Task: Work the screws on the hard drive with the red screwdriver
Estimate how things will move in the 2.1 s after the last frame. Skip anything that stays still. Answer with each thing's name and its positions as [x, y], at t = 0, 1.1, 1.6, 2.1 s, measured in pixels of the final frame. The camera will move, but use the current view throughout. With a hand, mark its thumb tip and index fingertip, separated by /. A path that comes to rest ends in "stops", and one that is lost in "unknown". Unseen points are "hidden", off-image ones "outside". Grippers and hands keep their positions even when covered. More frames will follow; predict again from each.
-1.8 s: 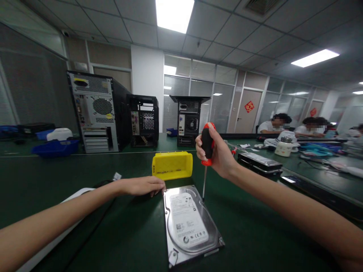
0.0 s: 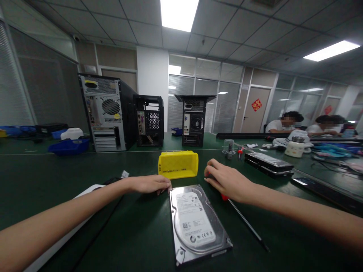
right hand: [207, 181]/[208, 180] [209, 203]/[211, 206] stops

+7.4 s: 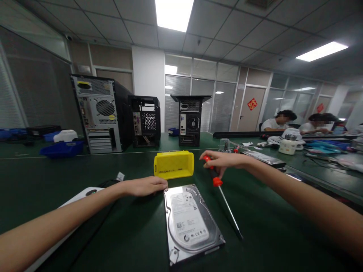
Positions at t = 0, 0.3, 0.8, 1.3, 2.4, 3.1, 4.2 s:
red and black screwdriver: [219, 187] [214, 160] [211, 158] [209, 160] stops
right hand: [205, 167]/[201, 161] [213, 137]/[210, 128] [212, 135]/[209, 124] [209, 138]/[205, 124] [205, 121]/[203, 128] [212, 118]/[208, 130] [214, 116]/[207, 129]

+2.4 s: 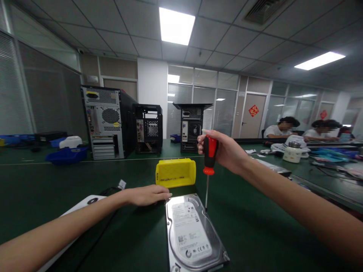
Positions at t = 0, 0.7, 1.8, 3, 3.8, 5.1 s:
red and black screwdriver: [209, 172] [212, 172] [210, 172] [209, 169] [175, 163] [168, 165]
right hand: [207, 131]/[205, 138] [214, 128]/[210, 139] [216, 127]/[209, 139] [201, 137]/[205, 140] [168, 135]/[175, 136] [169, 130]/[161, 134]

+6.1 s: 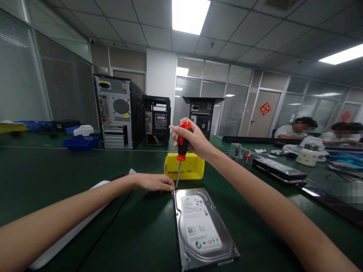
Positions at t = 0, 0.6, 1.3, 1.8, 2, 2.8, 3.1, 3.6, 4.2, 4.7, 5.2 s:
red and black screwdriver: [181, 158] [181, 157] [178, 157] [179, 156] [180, 156] [181, 156] [179, 156] [180, 156] [179, 156] [203, 156] [228, 164]
right hand: [176, 128]/[179, 126] [175, 129]/[179, 128] [180, 121]/[175, 125] [182, 118]/[176, 127] [177, 123]/[178, 130] [186, 120]/[180, 128] [180, 123]/[177, 130] [176, 128]/[177, 130] [176, 126]/[177, 128] [205, 119]/[200, 125] [226, 125]/[228, 133]

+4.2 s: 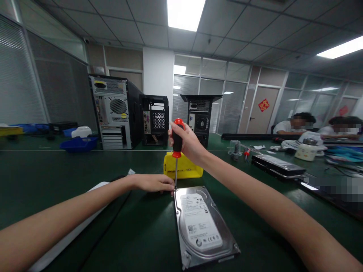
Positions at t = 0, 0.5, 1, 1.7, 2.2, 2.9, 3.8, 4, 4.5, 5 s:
red and black screwdriver: [177, 155] [201, 154] [227, 161] [225, 163] [222, 163] [225, 165] [224, 165] [227, 164] [222, 164] [225, 164]
left hand: [177, 189]/[173, 197] [176, 188]/[173, 195] [173, 191]/[177, 191] [174, 191]/[176, 193] [174, 192]/[177, 194] [175, 192]/[177, 193] [172, 192]/[177, 187] stops
right hand: [173, 124]/[174, 126] [202, 116]/[197, 122] [224, 122]/[226, 130] [220, 126]/[222, 133] [226, 126]/[218, 127] [234, 122]/[223, 129] [235, 119]/[215, 128] [231, 123]/[223, 132] [234, 120]/[216, 129] [223, 130]/[221, 137]

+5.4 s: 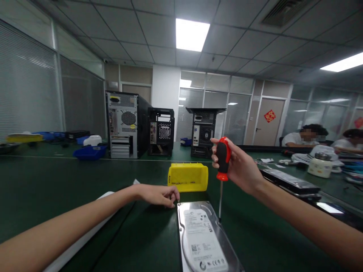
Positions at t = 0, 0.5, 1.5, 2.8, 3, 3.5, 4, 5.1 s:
red and black screwdriver: [222, 178] [235, 180] hidden [260, 158] [250, 193] [239, 211] stops
left hand: [174, 210]/[179, 203] [174, 209]/[179, 203] [173, 210]/[176, 208] [173, 209]/[175, 208] [173, 208]/[176, 208] [171, 210]/[173, 209] [174, 210]/[175, 207] [175, 212]/[178, 205]
right hand: [229, 142]/[218, 145] [236, 141]/[228, 148] [228, 145]/[226, 150] [230, 138]/[231, 135] [220, 173]/[222, 172] [219, 190]/[215, 184] [190, 181]/[188, 182] [194, 190]/[192, 190]

